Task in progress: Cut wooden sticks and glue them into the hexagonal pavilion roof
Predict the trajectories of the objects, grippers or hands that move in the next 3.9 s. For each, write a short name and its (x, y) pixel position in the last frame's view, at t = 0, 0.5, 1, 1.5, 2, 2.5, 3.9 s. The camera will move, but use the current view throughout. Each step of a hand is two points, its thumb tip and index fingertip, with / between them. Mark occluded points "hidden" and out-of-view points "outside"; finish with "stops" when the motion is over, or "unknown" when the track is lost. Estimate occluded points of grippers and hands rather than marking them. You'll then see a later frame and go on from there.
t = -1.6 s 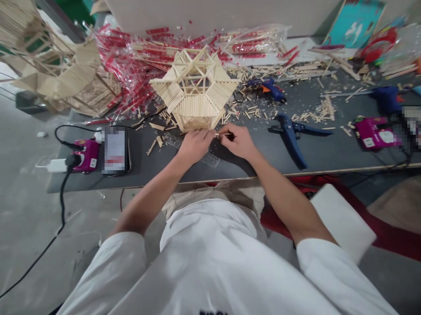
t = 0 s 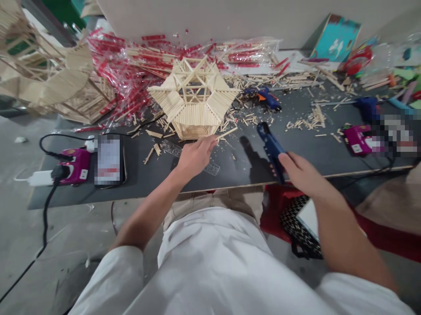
thin wooden stick: (226, 134) (228, 138) (227, 140) (229, 143) stops
blue cutting pliers: (274, 152) (235, 158) (230, 156) (230, 160) stops
left hand: (214, 144)/(216, 138) (216, 147)/(218, 144) (215, 148)/(214, 147) (217, 149)/(216, 148) stops
right hand: (278, 152)/(274, 163) (244, 168)/(233, 163) (236, 171)/(226, 164) (226, 178)/(225, 173) stops

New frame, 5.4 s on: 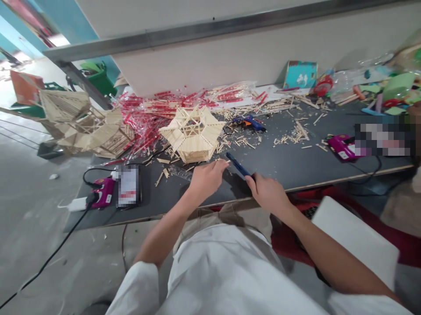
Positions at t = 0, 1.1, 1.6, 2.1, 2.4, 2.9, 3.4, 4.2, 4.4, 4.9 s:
thin wooden stick: (228, 162) (182, 101) (182, 100) (183, 97) (184, 99) stops
blue hot glue gun with orange trigger: (251, 123) (248, 122) (252, 98) (246, 64) (218, 84) (214, 93) (216, 91) (224, 89) (227, 88) (231, 89)
left hand: (223, 166)/(225, 167) (179, 101)/(181, 101) (178, 103)/(181, 102) (179, 102)/(181, 102) (180, 104)/(181, 104) (183, 105)/(183, 104) (184, 105)/(185, 105) stops
right hand: (247, 178)/(253, 184) (245, 127)/(256, 127) (251, 106)/(259, 109) (238, 77)/(246, 73) (215, 95)/(221, 88) (214, 101)/(216, 93) (215, 103)/(218, 93) (225, 101)/(227, 90) (228, 101)/(229, 90) (231, 100)/(233, 92)

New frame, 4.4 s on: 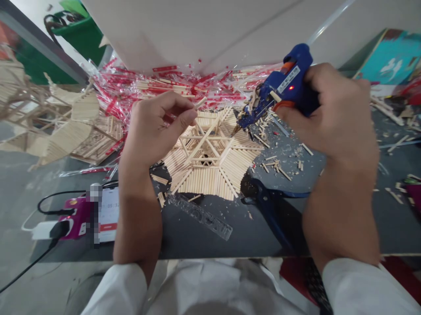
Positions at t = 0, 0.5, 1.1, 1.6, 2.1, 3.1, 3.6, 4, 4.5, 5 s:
thin wooden stick: (200, 103) (200, 103) (217, 116) (234, 131) (222, 136) (232, 121) (238, 118) (223, 133) (218, 137) (220, 137)
blue hot glue gun with orange trigger: (284, 87) (290, 88) (277, 123) hidden hidden hidden hidden hidden hidden hidden
left hand: (196, 118)/(194, 113) (198, 117)/(193, 110) (225, 131)/(226, 132) (233, 131)/(230, 137) (207, 120)/(207, 126) (199, 108)/(208, 115) (166, 96)/(173, 100) (153, 110)/(146, 85) (185, 126)/(210, 128) (186, 135)/(213, 142)
right hand: (276, 112)/(286, 92) (283, 110)/(292, 94) (282, 114)/(286, 110) (245, 133)/(238, 136) (237, 135)/(234, 138) (248, 124)/(247, 122) (253, 121)/(253, 120) (240, 134)/(236, 136) (235, 138)/(232, 141) (235, 137)/(232, 141)

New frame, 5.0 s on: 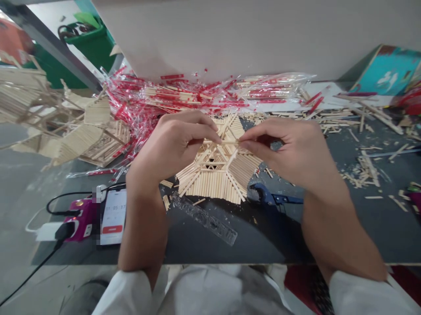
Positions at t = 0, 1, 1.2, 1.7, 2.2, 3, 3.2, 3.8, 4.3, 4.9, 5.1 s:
left hand: (197, 139)/(223, 147) (200, 139)/(219, 148) (201, 138)/(219, 149) (198, 140)/(219, 148) (199, 140)/(219, 147) (199, 136)/(218, 147) (198, 140)/(217, 148) (197, 141)/(212, 149) (214, 134)/(219, 136) (223, 133)/(217, 137) (224, 134)/(219, 137)
right hand: (244, 142)/(240, 146) (244, 144)/(239, 147) (244, 143)/(239, 148) (245, 145)/(243, 145) (244, 146)/(245, 151) (249, 144)/(245, 154) (251, 143)/(246, 154) (251, 144)/(246, 152) (247, 145)/(243, 149) (249, 145)/(244, 152) (248, 145)/(244, 152)

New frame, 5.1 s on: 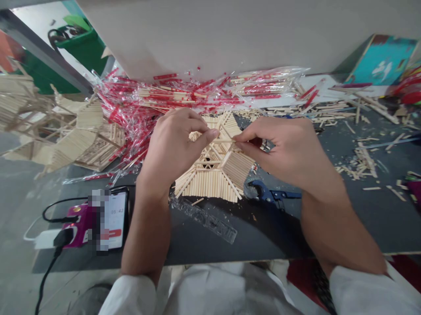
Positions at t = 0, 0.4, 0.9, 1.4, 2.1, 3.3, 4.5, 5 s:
left hand: (217, 132)/(213, 136) (216, 132)/(213, 139) (212, 131)/(214, 142) (215, 133)/(214, 138) (209, 134)/(212, 138) (193, 144)/(216, 143) (189, 198)/(202, 187) (194, 208)/(216, 202)
right hand: (241, 142)/(238, 150) (243, 142)/(237, 151) (240, 142)/(237, 151) (242, 142)/(237, 150) (240, 142)/(234, 149) (238, 145)/(234, 145) (299, 164)/(292, 160) (291, 163)/(289, 158)

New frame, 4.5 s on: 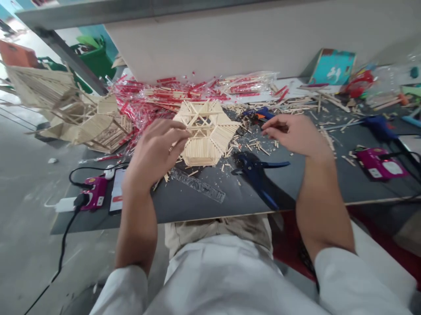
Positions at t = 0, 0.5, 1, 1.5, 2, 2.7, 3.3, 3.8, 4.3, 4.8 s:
clear plastic ruler: (199, 186) (199, 186) (199, 186) (199, 186) (201, 184) (230, 178) (242, 138) (232, 129) (235, 126) (229, 124)
left hand: (186, 140)/(194, 138) (189, 162)/(206, 158) (201, 160)/(210, 155) (195, 173)/(196, 171) (191, 182)/(196, 176) (225, 161)/(224, 166) (203, 97)/(201, 94) (197, 105)/(197, 99) (199, 105)/(198, 106) (197, 103)/(198, 106)
right hand: (266, 131)/(261, 130) (265, 139)/(264, 136) (251, 132)/(250, 132) (260, 143)/(260, 142) (259, 146)/(255, 144) (260, 138)/(256, 144) (226, 127)/(217, 114) (229, 130)/(213, 111) (227, 122)/(214, 116) (223, 137)/(214, 115)

